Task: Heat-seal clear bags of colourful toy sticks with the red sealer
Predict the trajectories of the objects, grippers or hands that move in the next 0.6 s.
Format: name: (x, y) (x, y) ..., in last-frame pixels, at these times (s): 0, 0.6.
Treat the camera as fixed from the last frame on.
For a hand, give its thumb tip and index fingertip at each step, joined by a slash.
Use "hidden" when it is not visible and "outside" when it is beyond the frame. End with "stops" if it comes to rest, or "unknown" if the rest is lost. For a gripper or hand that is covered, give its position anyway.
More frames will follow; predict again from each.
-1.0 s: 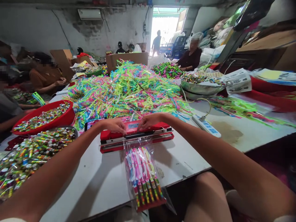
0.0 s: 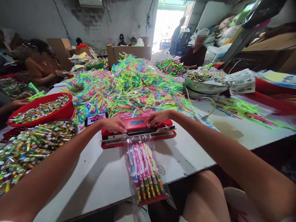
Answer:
left hand: (127, 135)/(123, 133) (131, 127)/(121, 132)

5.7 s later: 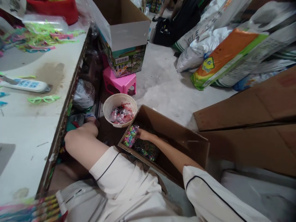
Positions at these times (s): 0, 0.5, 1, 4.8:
clear bag of pink toy sticks: hidden (123, 112) (185, 128) hidden
right hand: (132, 137)/(131, 130) (154, 146)/(136, 134) (191, 132)/(177, 131) unknown

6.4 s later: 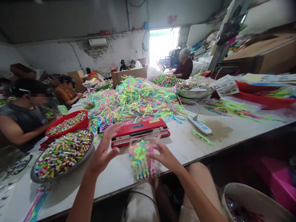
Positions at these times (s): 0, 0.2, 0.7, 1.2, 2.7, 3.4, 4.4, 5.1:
clear bag of green and pink toy sticks: (142, 158) (144, 156) (139, 153) (140, 152) (151, 167) (148, 161) (146, 159) (145, 158)
left hand: (123, 147)/(121, 124) (137, 159)/(133, 143) (123, 141)/(123, 141) (132, 150)/(132, 140) (133, 142)/(134, 146) (130, 140)/(132, 145) (131, 142)/(132, 149) (129, 135)/(130, 137)
right hand: (146, 153)/(145, 140) (152, 142)/(150, 141) (158, 131)/(158, 130) (151, 138)/(148, 136) (157, 136)/(156, 143) (153, 135)/(154, 141) (153, 136)/(155, 141) (155, 130)/(153, 131)

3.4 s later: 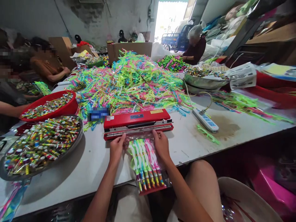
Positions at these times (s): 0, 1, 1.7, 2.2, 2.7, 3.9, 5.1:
left hand: (126, 134)/(127, 138) (127, 136)/(127, 143) (125, 127)/(126, 129) (123, 127)/(124, 129) unknown
right hand: (154, 130)/(154, 136) (153, 131)/(154, 136) (156, 123)/(154, 123) (154, 125)/(154, 125) (155, 123)/(156, 124) (133, 123)/(135, 125) (146, 119)/(150, 121)

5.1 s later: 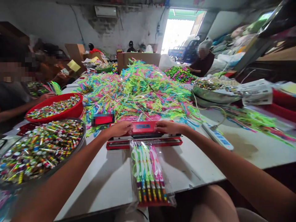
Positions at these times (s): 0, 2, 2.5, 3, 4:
left hand: (133, 128)/(130, 132) (140, 145)/(141, 135) unknown
right hand: (153, 130)/(158, 133) (140, 122)/(142, 126) outside (268, 218)/(261, 212) unknown

